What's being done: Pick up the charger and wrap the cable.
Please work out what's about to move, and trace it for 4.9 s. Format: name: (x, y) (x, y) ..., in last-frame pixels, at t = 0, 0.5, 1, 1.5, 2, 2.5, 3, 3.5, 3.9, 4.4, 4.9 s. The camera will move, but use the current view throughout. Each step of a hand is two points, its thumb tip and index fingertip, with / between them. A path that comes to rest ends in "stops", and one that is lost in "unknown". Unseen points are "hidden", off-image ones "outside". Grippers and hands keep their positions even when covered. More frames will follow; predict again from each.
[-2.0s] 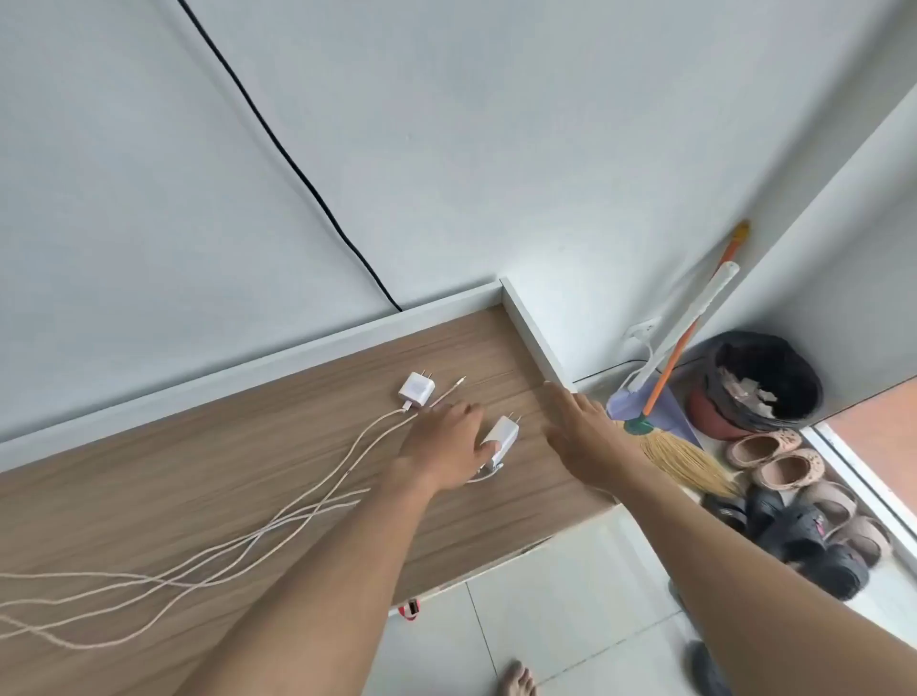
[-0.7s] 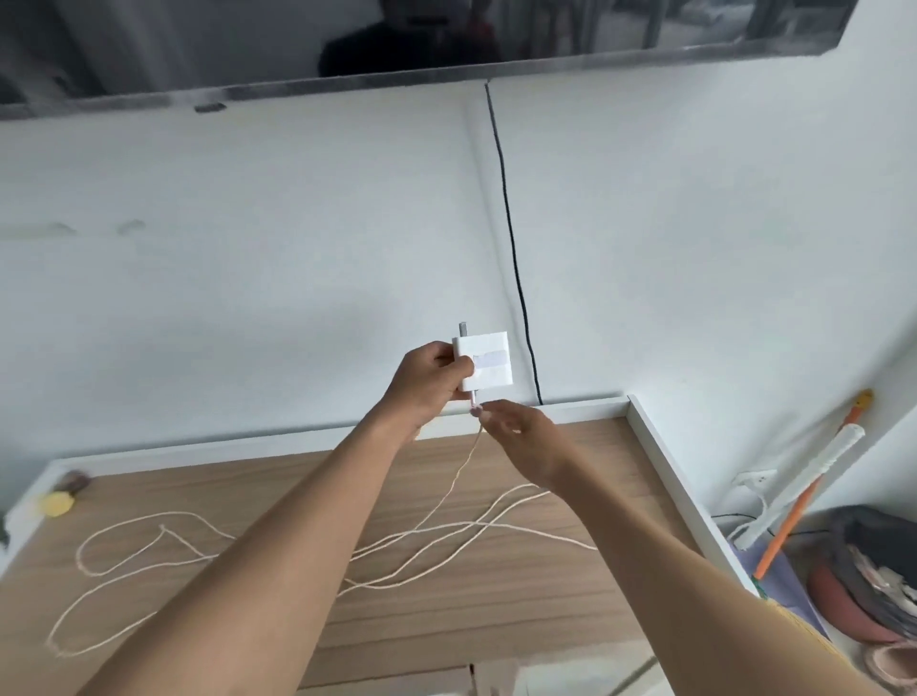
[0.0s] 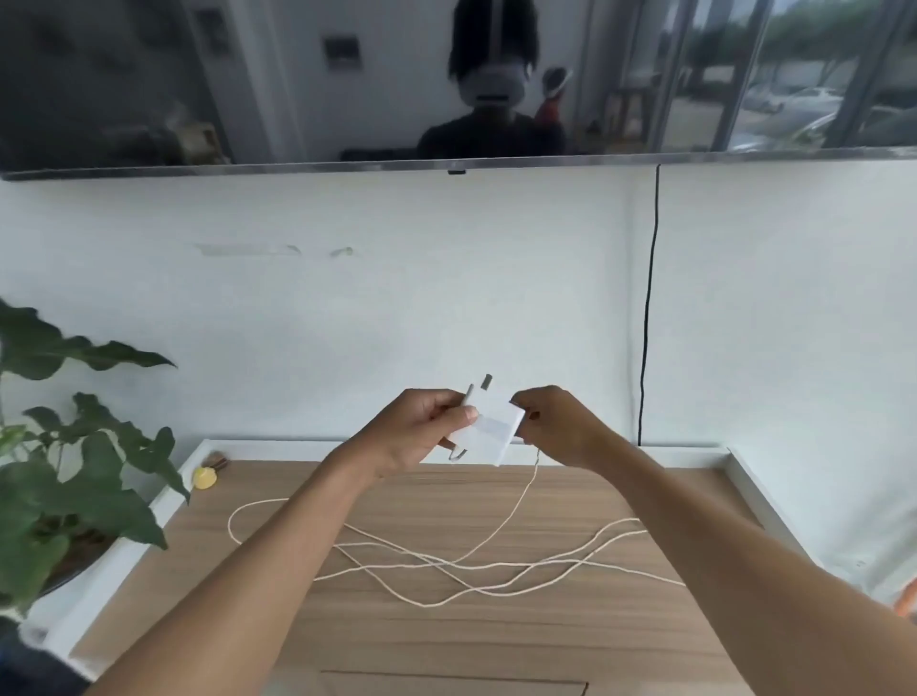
large white charger with cable: (487, 426) (487, 442) (455, 416) (427, 399) (434, 385) (456, 406) (442, 449) (409, 398) (392, 388) (397, 382) (414, 375)
left hand: (472, 411)/(487, 419) (478, 433)/(479, 428) (451, 407)/(459, 408) (420, 380)/(439, 395) (417, 372)/(432, 384) (437, 390)/(458, 406) (438, 426)/(444, 434) (405, 377)/(415, 394) (387, 362)/(403, 380) (389, 352)/(403, 363) (416, 355)/(418, 359)
right hand: (513, 423)/(510, 438) (502, 403)/(502, 425) (470, 391)/(452, 394) (444, 404)/(415, 386) (450, 427)/(448, 435) (461, 439)/(462, 449) (454, 403)/(462, 420) (421, 369)/(420, 389) (415, 380)/(381, 357) (423, 376)/(386, 350) (438, 402)/(423, 382)

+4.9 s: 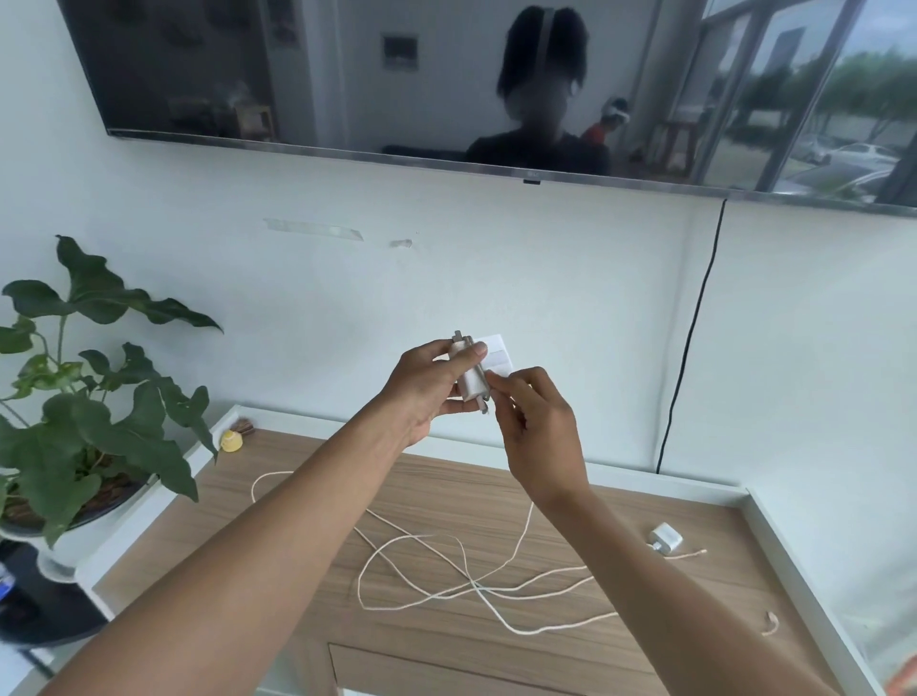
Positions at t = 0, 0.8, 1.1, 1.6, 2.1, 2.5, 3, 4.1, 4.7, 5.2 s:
large white charger with cable: (480, 366) (488, 373) (481, 407) (472, 401) (462, 352) (467, 319) (470, 305) (461, 298) (483, 328) (478, 384)
left hand: (484, 348)/(481, 352) (481, 359)/(494, 348) (479, 384)/(498, 369) (479, 382)/(492, 359) (461, 334)/(469, 319) (467, 300)/(475, 303) (462, 279)/(467, 292) (461, 265)/(462, 284) (481, 308)/(492, 302) (492, 374)/(494, 360)
right hand: (500, 394)/(487, 373) (486, 407)/(488, 431) (505, 399)/(511, 414) (494, 373)/(501, 383) (497, 334)/(473, 334) (489, 326)/(465, 292) (501, 353)/(478, 324) (488, 344)/(469, 336) (511, 346)/(507, 366) (500, 348)/(495, 370)

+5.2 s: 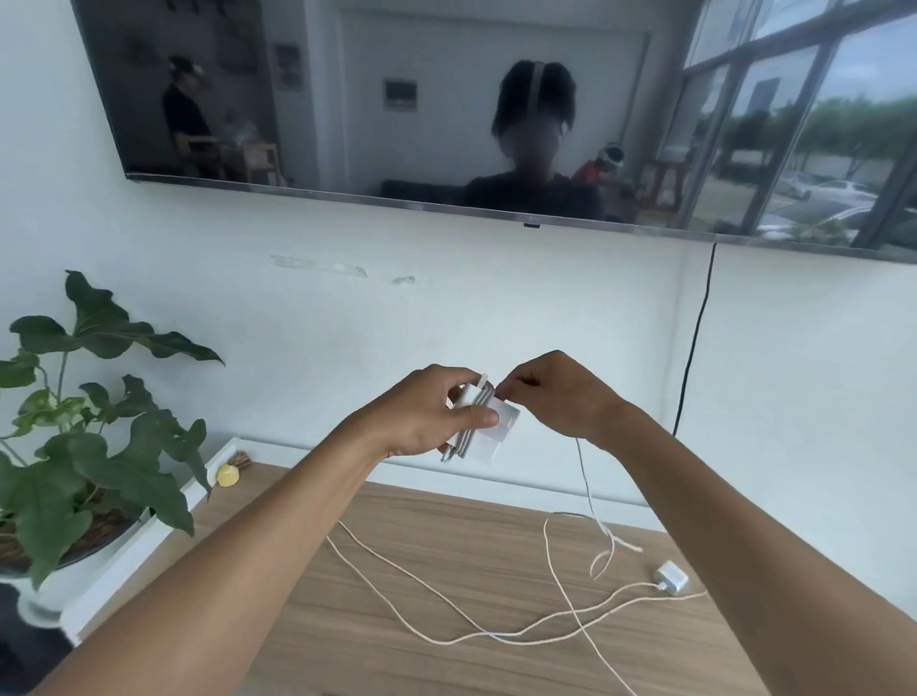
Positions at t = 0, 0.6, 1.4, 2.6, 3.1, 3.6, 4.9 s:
large white charger with cable: (483, 423) (467, 398) (482, 384) (480, 395) (474, 392) (479, 400) (480, 400)
left hand: (496, 414)/(498, 399) (476, 372)/(477, 386) (485, 358)/(491, 371) (481, 369)/(483, 386) (479, 367)/(477, 383) (481, 385)/(486, 390) (491, 371)/(486, 391)
right hand: (504, 387)/(499, 409) (486, 413)/(466, 390) (503, 411)/(501, 437) (492, 427)/(469, 424) (504, 417)/(481, 390) (499, 436)/(496, 458) (499, 402)/(484, 378)

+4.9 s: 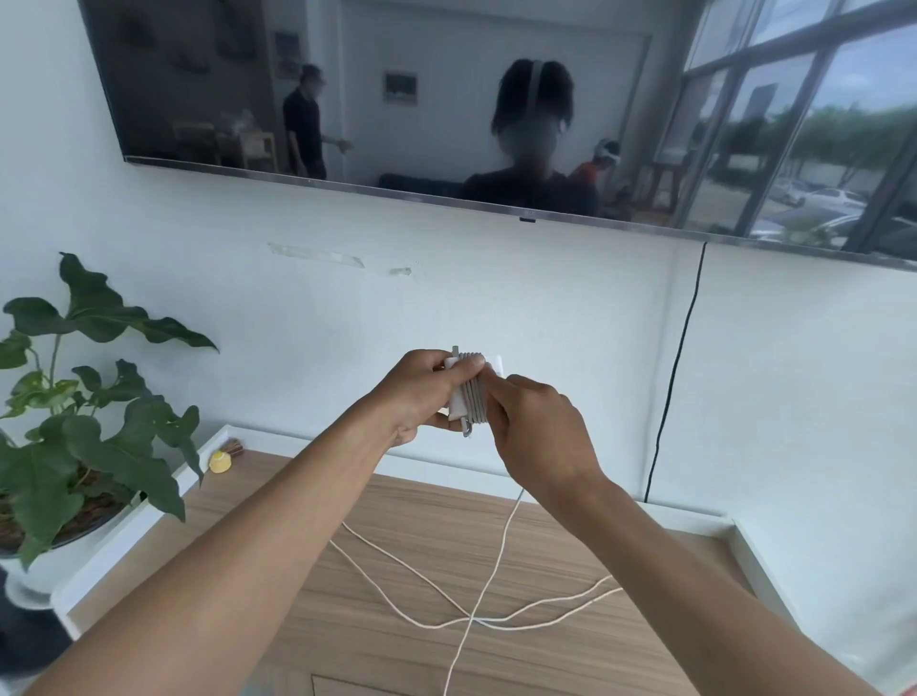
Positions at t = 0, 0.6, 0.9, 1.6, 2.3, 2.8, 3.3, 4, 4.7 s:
large white charger with cable: (473, 387) (445, 298) (431, 270) (419, 281) (452, 272) (399, 313) (439, 309) (508, 361) (503, 415)
left hand: (484, 359)/(479, 380) (452, 272)/(442, 287) (437, 244)/(427, 260) (416, 256)/(409, 272) (456, 244)/(452, 266) (393, 286)/(394, 306) (438, 283)/(441, 301) (517, 334)/(515, 343) (525, 393)/(521, 398)
right hand: (491, 389)/(477, 365) (468, 413)/(463, 433) (507, 395)/(495, 441) (518, 467)/(515, 500) (538, 445)/(531, 448) (606, 416)/(618, 417) (541, 513)/(536, 523) (514, 401)/(500, 424) (529, 404)/(534, 422)

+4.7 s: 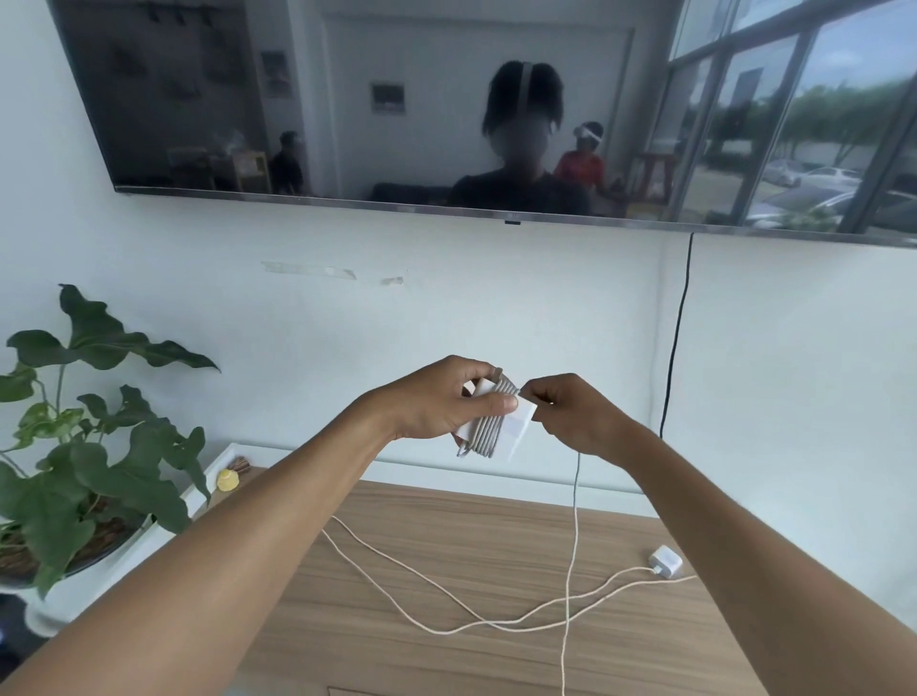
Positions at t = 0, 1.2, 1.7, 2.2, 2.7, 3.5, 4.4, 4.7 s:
large white charger with cable: (496, 418) (470, 405) (478, 414) (470, 385) (453, 389) (475, 405) (486, 409) (490, 416)
left hand: (515, 395)/(512, 400) (481, 379)/(462, 397) (478, 384)/(473, 403) (474, 364)/(478, 377) (464, 370)/(461, 376) (481, 390)/(486, 382) (500, 390)/(483, 388) (502, 398)/(483, 395)
right hand: (522, 405)/(528, 423) (481, 416)/(476, 384) (484, 434)/(482, 400) (491, 413)/(480, 376) (488, 415)/(475, 392) (503, 407)/(501, 431) (520, 378)/(507, 387) (535, 377)/(520, 383)

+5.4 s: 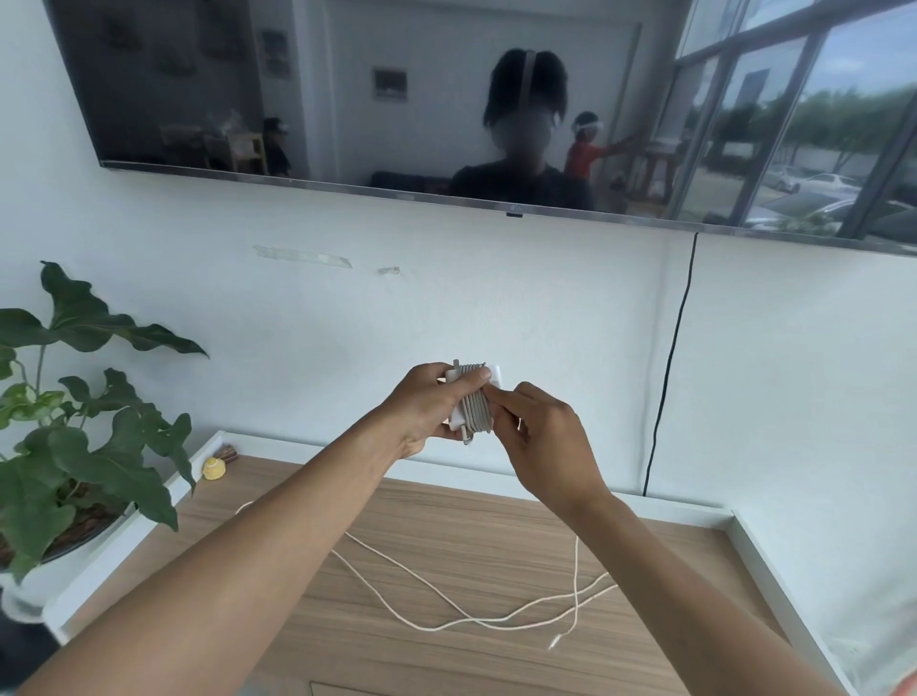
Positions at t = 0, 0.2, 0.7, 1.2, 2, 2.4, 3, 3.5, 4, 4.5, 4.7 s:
large white charger with cable: (474, 397) (467, 394) (464, 393) (480, 424) (473, 420) (468, 421) (466, 407) (500, 431) (487, 446) (476, 420) (478, 424)
left hand: (489, 372)/(479, 386) (478, 372)/(470, 385) (470, 369)/(470, 386) (492, 405)/(485, 414) (494, 393)/(477, 418) (483, 387)/(487, 415) (485, 385)/(480, 407) (514, 416)/(513, 420) (517, 442)/(498, 426) (492, 399)/(475, 401) (496, 404)/(495, 415)
right hand: (501, 406)/(481, 383) (499, 416)/(480, 397) (484, 427)/(484, 433) (507, 430)/(507, 453) (505, 393)/(499, 420) (495, 417)/(471, 404) (504, 440)/(487, 435) (523, 443)/(511, 464) (515, 421)/(517, 439) (510, 408)/(489, 401) (509, 402)/(488, 394)

